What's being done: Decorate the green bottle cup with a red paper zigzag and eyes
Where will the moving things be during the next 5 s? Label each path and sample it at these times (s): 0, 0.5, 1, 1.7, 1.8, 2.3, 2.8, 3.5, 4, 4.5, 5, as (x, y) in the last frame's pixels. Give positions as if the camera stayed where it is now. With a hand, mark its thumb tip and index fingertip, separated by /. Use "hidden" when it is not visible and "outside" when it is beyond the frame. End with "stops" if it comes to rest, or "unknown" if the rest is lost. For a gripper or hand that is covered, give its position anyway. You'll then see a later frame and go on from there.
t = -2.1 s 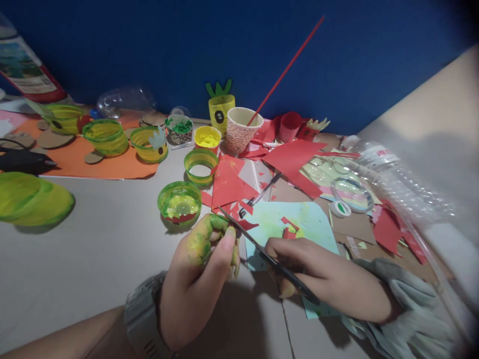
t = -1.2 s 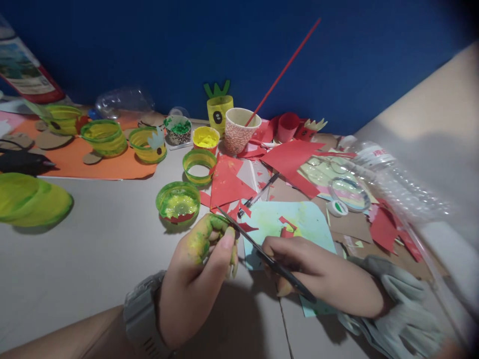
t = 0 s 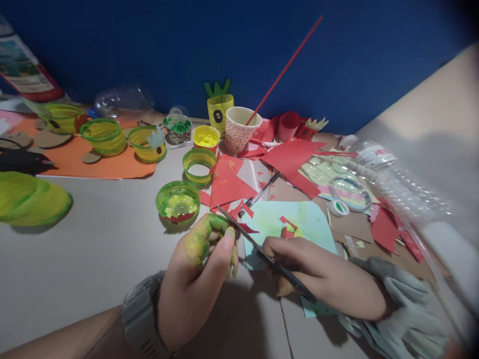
black-handled scissors: (266, 256) (265, 255) (282, 211) (275, 199) (275, 198) (276, 197) stops
small dark oval paper eye: (232, 226) (232, 227) (237, 231) (242, 234) (243, 234) (246, 234) (261, 249) (261, 253) (257, 251) (260, 251) (262, 255)
left hand: (228, 228)/(231, 255) (227, 230)/(229, 260) (230, 232)/(228, 256) (236, 237)/(238, 252) (237, 239)/(238, 251) (243, 238)/(240, 253) (254, 252)/(250, 266) (260, 260)/(254, 281) (253, 255)/(249, 277) stops
right hand: (269, 271)/(282, 277) (269, 273)/(282, 277) (271, 227)/(284, 234) (291, 211)/(292, 202) (291, 210)/(290, 200) (296, 207)/(295, 198) (270, 245)/(265, 244) (280, 260)/(261, 254) (278, 253)/(262, 254) (270, 247)/(270, 253) (271, 249)/(276, 261)

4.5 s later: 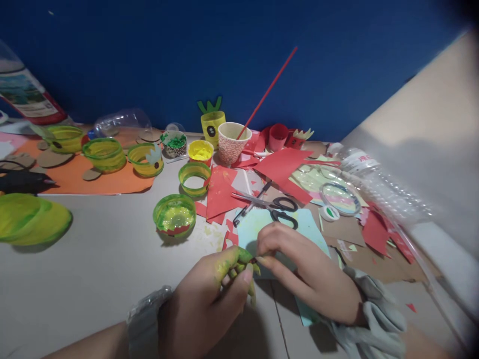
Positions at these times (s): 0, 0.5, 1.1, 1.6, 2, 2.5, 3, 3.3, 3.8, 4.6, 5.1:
small dark oval paper eye: (254, 260) (255, 264) (259, 264) (259, 266) (261, 267) (258, 261) (261, 231) (263, 231) (233, 282) (192, 270) (192, 266)
green bottle cup with red zigzag: (174, 216) (174, 216) (174, 216) (174, 216) (174, 216) (174, 216) (174, 216) (173, 218) (180, 268) (180, 263) (178, 264)
left hand: (248, 266)/(244, 290) (247, 267)/(243, 289) (250, 269)/(248, 293) (248, 272)/(247, 285) (250, 269)/(252, 281) (250, 271)/(248, 284) outside/(209, 357) (160, 248)/(166, 219) (179, 293)/(181, 270) (183, 285)/(191, 269) (183, 285)/(194, 270)
right hand: (263, 256)/(263, 262) (264, 257)/(268, 270) (263, 258)/(264, 264) (261, 252)/(265, 262) (274, 264)/(263, 263) (261, 249)/(265, 257) (264, 225)/(269, 232) (265, 226)/(269, 232) (232, 277)/(244, 279) (192, 266)/(203, 271) (192, 260)/(203, 266)

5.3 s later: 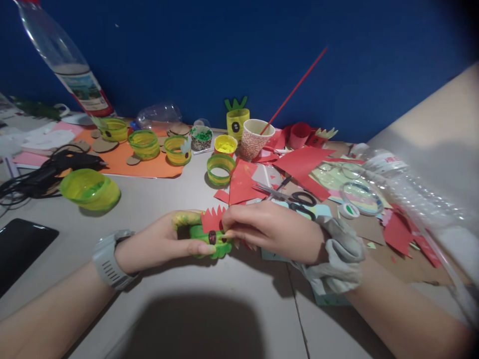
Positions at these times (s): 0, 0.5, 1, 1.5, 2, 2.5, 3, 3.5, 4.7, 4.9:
left hand: (218, 245)/(225, 239) (217, 245)/(223, 240) (212, 246)/(219, 245) (213, 244)/(220, 241) (212, 248)/(216, 248) (213, 246)/(217, 246) (212, 247)/(218, 245) (210, 242)/(213, 242) stops
right hand: (226, 233)/(233, 239) (226, 231)/(228, 239) (225, 231)/(224, 230) (222, 236)/(221, 226) (221, 236)/(230, 236) (221, 237)/(228, 235) (220, 240)/(221, 236) (221, 236)/(219, 232) stops

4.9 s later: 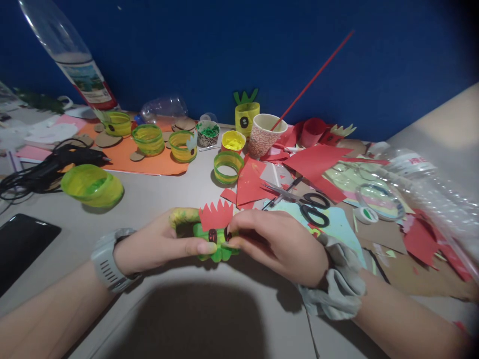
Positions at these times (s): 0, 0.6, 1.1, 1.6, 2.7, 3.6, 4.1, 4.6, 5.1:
small dark oval paper eye: (227, 235) (228, 234) (228, 235) (229, 234) (228, 233) (222, 218) (218, 210) hidden hidden
green bottle cup with red zigzag: (215, 233) (215, 233) (214, 233) (216, 233) (216, 232) (207, 211) (209, 209) stops
left hand: (218, 246)/(221, 245) (219, 247)/(220, 246) (220, 248)/(222, 245) (219, 246)/(223, 244) (219, 247)/(218, 247) (216, 226)/(222, 209) (215, 224)/(225, 208) (217, 219)/(224, 212) (217, 229)/(228, 207)
right hand: (229, 241)/(230, 238) (227, 241)/(229, 234) (228, 242)/(227, 236) (239, 234)/(235, 235) (229, 240)/(228, 232) (225, 249)/(213, 205) (235, 247)/(218, 199) (223, 243)/(212, 201) (226, 241)/(214, 203)

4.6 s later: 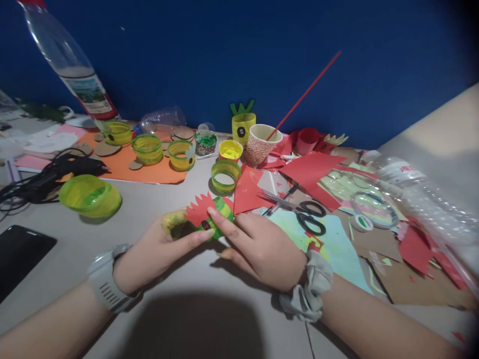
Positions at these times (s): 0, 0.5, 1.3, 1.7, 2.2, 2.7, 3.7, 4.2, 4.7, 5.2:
small dark oval paper eye: hidden hidden hidden (212, 226) (215, 222) (218, 218) (229, 234) (235, 242) (224, 235) (202, 203)
green bottle cup with red zigzag: (209, 219) (209, 222) (209, 223) (204, 229) (209, 221) (208, 222) (219, 246) (222, 240) (208, 233) (191, 201)
left hand: (215, 230)/(222, 222) (214, 240)/(226, 218) (213, 224)/(219, 224) (203, 218)/(209, 238) (211, 222)/(215, 230) (208, 217)/(213, 229) (222, 262)/(218, 259) (221, 263)/(215, 246) (216, 240)/(218, 228) (193, 204)/(195, 195)
right hand: (221, 254)/(210, 212) (223, 252)/(212, 214) (227, 255)/(213, 212) (226, 253)/(214, 211) (225, 260)/(214, 213) (226, 253)/(218, 209) (221, 252)/(238, 258) (224, 248)/(220, 246) (244, 221)/(224, 208) (273, 188)/(260, 186)

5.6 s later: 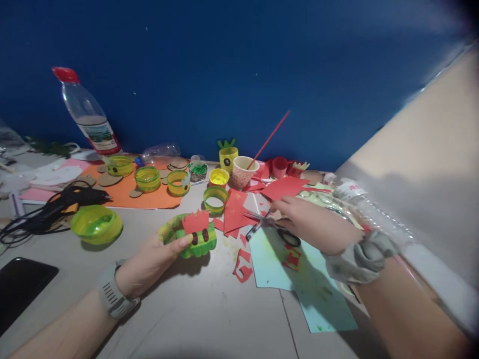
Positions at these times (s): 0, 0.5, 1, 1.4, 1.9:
black pen: (257, 226) (243, 236) (241, 245) (232, 249) (241, 256)
right hand: (283, 218)/(277, 220) (265, 222)/(253, 226) (256, 235)/(244, 236) (242, 239)/(232, 239) (245, 247)/(229, 245)

